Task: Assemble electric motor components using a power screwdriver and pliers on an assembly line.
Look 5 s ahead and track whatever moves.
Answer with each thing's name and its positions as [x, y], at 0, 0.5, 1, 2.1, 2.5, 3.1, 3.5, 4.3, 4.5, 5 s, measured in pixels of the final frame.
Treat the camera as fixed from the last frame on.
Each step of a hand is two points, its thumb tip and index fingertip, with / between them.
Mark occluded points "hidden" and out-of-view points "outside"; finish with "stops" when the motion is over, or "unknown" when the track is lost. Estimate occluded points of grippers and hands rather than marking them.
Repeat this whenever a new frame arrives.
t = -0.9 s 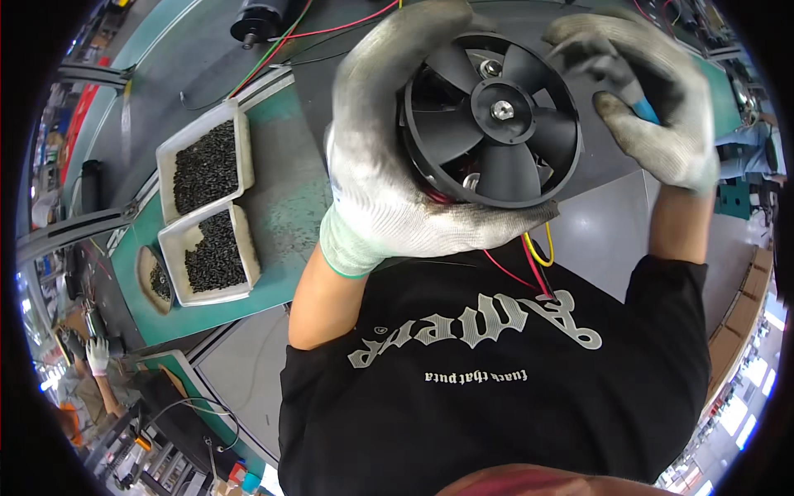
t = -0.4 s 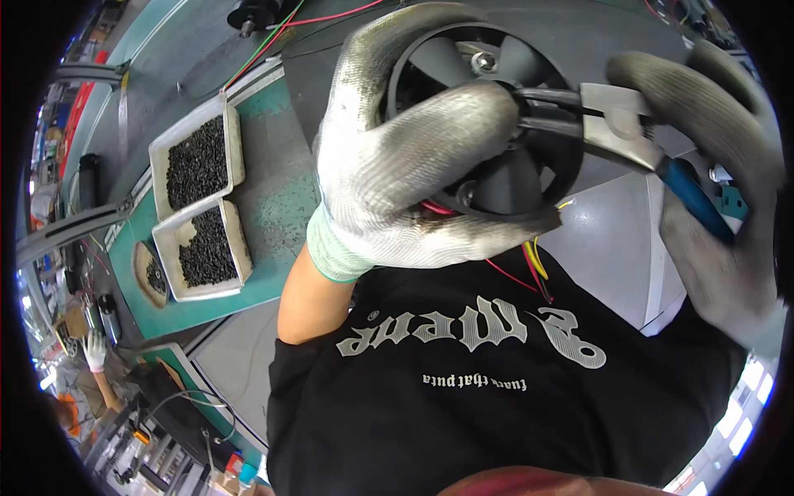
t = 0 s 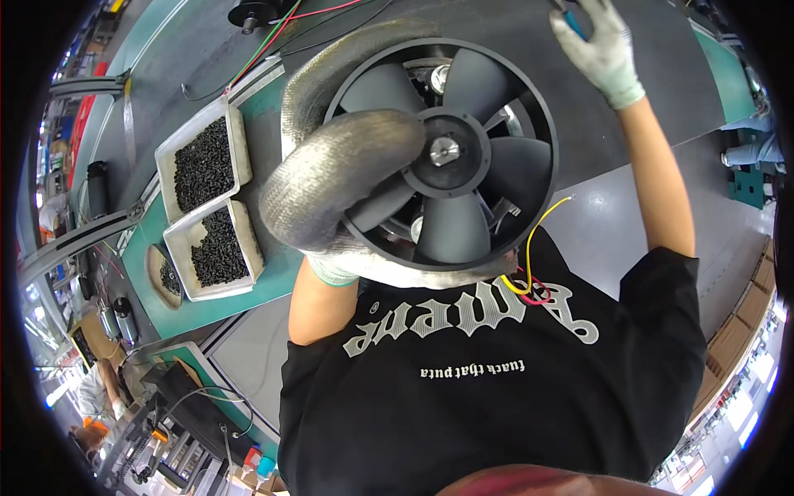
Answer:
grey electric motor with black fan: [443, 155] [446, 172] outside outside outside outside outside outside hidden hidden
blue-handled pliers: [569, 17] [549, 14] stops
grey electric motor with black fan: hidden hidden outside [423, 34] [425, 58] stops
pneumatic power screwdriver: hidden hidden outside outside outside [658, 1] [617, 66] [649, 109] [684, 143] [605, 184]
small black screw: hidden hidden hidden hidden hidden hidden hidden hidden [440, 127] [483, 207]
left hand: [419, 212]/[328, 124] [436, 170]/[424, 41] [427, 191]/[379, 106] [195, 163]/[179, 157] [192, 167]/[183, 153] [195, 154]/[185, 144] [186, 159]/[179, 153] [324, 155]/[334, 115] [414, 145]/[434, 87] [468, 184]/[490, 171]
right hand: [556, 22]/outside [448, 242]/[452, 78] outside [405, 48]/outside unknown

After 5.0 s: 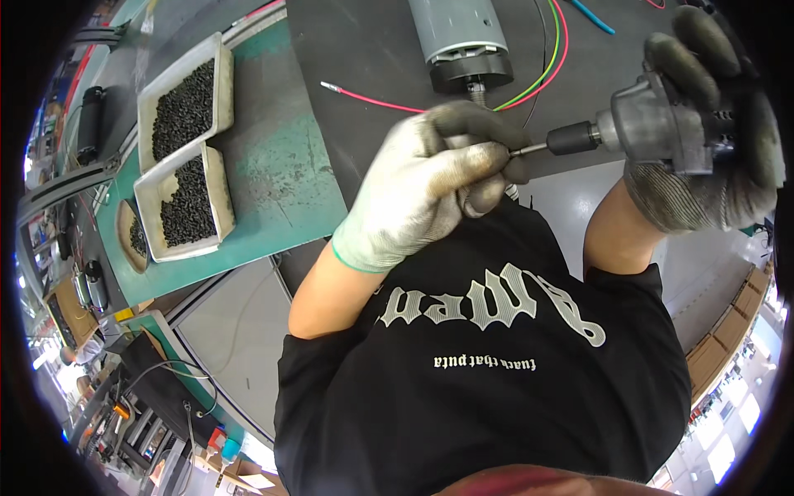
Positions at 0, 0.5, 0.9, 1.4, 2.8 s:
pneumatic power screwdriver: [680, 124] [617, 58] [597, 56] [586, 57] [660, 76]
small black screw: [514, 153] [499, 94] [475, 101] hidden hidden
left hand: [488, 135]/[514, 126] [458, 98]/[475, 98] [440, 114]/[463, 109] [432, 113]/[446, 122] [297, 164]/[282, 145]

